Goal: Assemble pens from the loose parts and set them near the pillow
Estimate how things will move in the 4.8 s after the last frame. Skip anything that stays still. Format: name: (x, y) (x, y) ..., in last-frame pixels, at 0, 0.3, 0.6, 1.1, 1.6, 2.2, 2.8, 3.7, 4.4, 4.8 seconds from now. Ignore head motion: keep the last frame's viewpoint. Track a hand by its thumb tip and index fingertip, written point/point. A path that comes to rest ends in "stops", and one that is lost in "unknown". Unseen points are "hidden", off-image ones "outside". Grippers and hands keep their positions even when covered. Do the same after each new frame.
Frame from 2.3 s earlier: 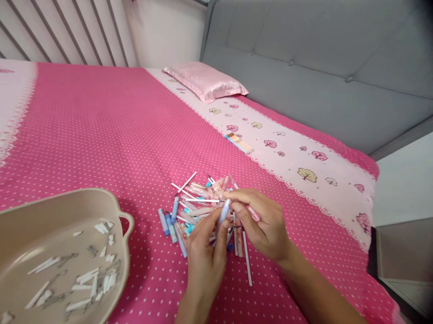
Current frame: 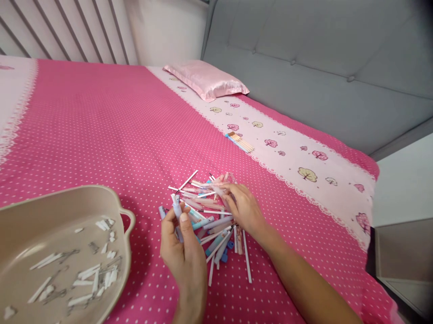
lavender pen barrel: (179, 213) (179, 213) (179, 213) (179, 212) (179, 213) (177, 213) (178, 214) (206, 212) (217, 214) (218, 214)
white pen refill: (174, 198) (174, 198) (174, 198) (175, 197) (174, 198) (173, 199) (173, 198) (210, 194) (226, 197) (227, 198)
pale pink pen tube: (219, 190) (224, 187) (231, 180) (239, 180) (235, 184) (235, 185) (236, 186) hidden hidden hidden
turquoise-ended upper pen barrel: (201, 223) (201, 223) (201, 223) (201, 223) (201, 223) (201, 223) (200, 228) (236, 186) (241, 180) (239, 181)
left hand: (183, 215)/(182, 206) (183, 214)/(181, 206) (183, 215)/(182, 207) (184, 215)/(183, 207) (184, 215)/(182, 207) (182, 215)/(181, 207) (183, 215)/(182, 208) (213, 214)/(214, 206) (221, 217)/(223, 209) (222, 218)/(223, 209)
right hand: (224, 194)/(218, 189) (230, 191)/(225, 183) (237, 186)/(234, 179) (245, 184)/(243, 177) (240, 186)/(237, 183) (219, 205)/(213, 199) (206, 226)/(194, 224) (237, 187)/(234, 184) (237, 188)/(238, 180) (235, 190)/(235, 182)

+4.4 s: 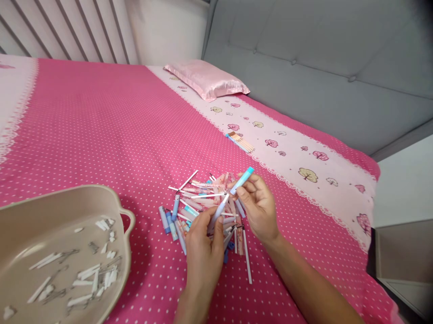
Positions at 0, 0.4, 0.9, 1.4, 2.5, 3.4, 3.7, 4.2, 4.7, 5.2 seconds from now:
turquoise-ended upper pen barrel: (242, 180) (239, 181) (234, 185) (234, 186) (229, 187) (232, 190) stops
right hand: (238, 188)/(239, 181) (236, 190)/(236, 182) (231, 194)/(230, 185) (231, 194)/(230, 187) (226, 200)/(224, 188) (221, 206)/(226, 186) (222, 210)/(224, 185) (229, 202)/(223, 178) (225, 206)/(224, 181) (231, 208)/(222, 178)

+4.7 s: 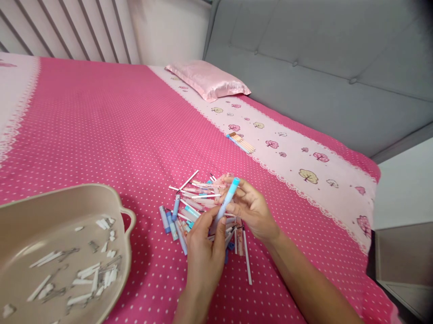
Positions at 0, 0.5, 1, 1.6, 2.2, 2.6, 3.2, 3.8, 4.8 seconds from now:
lavender pen barrel: (221, 214) (222, 214) (222, 214) (223, 214) (225, 214) (226, 218) (224, 223) (208, 213) (210, 213)
turquoise-ended upper pen barrel: (231, 191) (233, 190) (232, 191) (235, 192) (232, 191) (230, 195) (227, 198) (205, 189) (209, 189)
blue pen cap: hidden hidden hidden hidden hidden hidden hidden (231, 247) (231, 210)
left hand: (224, 219)/(226, 208) (226, 219)/(228, 208) (225, 219)/(227, 208) (226, 219)/(229, 209) (229, 219)/(233, 209) (231, 222)/(230, 223) (231, 223)/(221, 237) (215, 214)/(210, 213) (218, 215)/(214, 212)
right hand: (226, 206)/(225, 181) (232, 208)/(223, 178) (228, 206)/(223, 180) (228, 209)/(223, 183) (228, 204)/(222, 184) (226, 213)/(225, 192) (223, 219)/(225, 198) (234, 257)/(232, 249) (232, 207)/(224, 209)

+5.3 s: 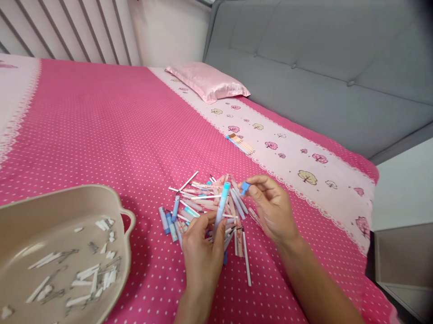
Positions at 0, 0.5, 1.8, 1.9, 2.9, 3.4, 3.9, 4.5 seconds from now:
lavender pen barrel: (219, 217) (226, 222) (227, 221) (227, 221) (200, 214) (201, 216) (204, 229) (223, 192)
turquoise-ended upper pen barrel: (225, 194) (241, 201) (240, 202) (240, 202) (191, 191) (188, 199) (180, 219) (216, 167)
blue pen cap: (245, 187) (254, 185) (247, 190) (247, 190) (184, 178) (180, 189) (165, 213) (211, 153)
left hand: (223, 219)/(222, 218) (229, 223)/(229, 220) (231, 224)/(229, 224) (231, 224)/(229, 224) (209, 216)/(201, 218) (210, 214)/(197, 205) (165, 216)/(155, 205) (181, 215)/(178, 207)
right hand: (248, 187)/(247, 183) (257, 185)/(258, 181) (246, 192)/(250, 186) (245, 193)/(250, 186) (208, 240)/(209, 227) (206, 233)/(210, 225) (206, 238)/(210, 231) (222, 206)/(227, 202)

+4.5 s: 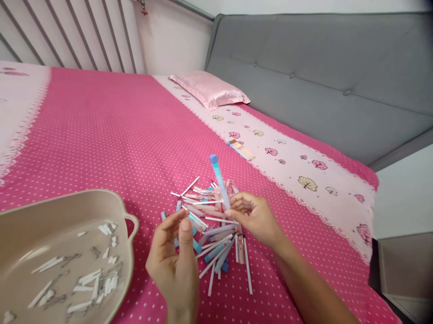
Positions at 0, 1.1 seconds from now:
lavender pen barrel: (225, 197) (240, 156)
turquoise-ended upper pen barrel: (218, 173) (231, 149)
blue pen cap: (214, 159) (226, 144)
left hand: (185, 220)/(182, 211) (193, 222)/(191, 217)
right hand: (224, 212)/(229, 207) (243, 157)/(247, 158)

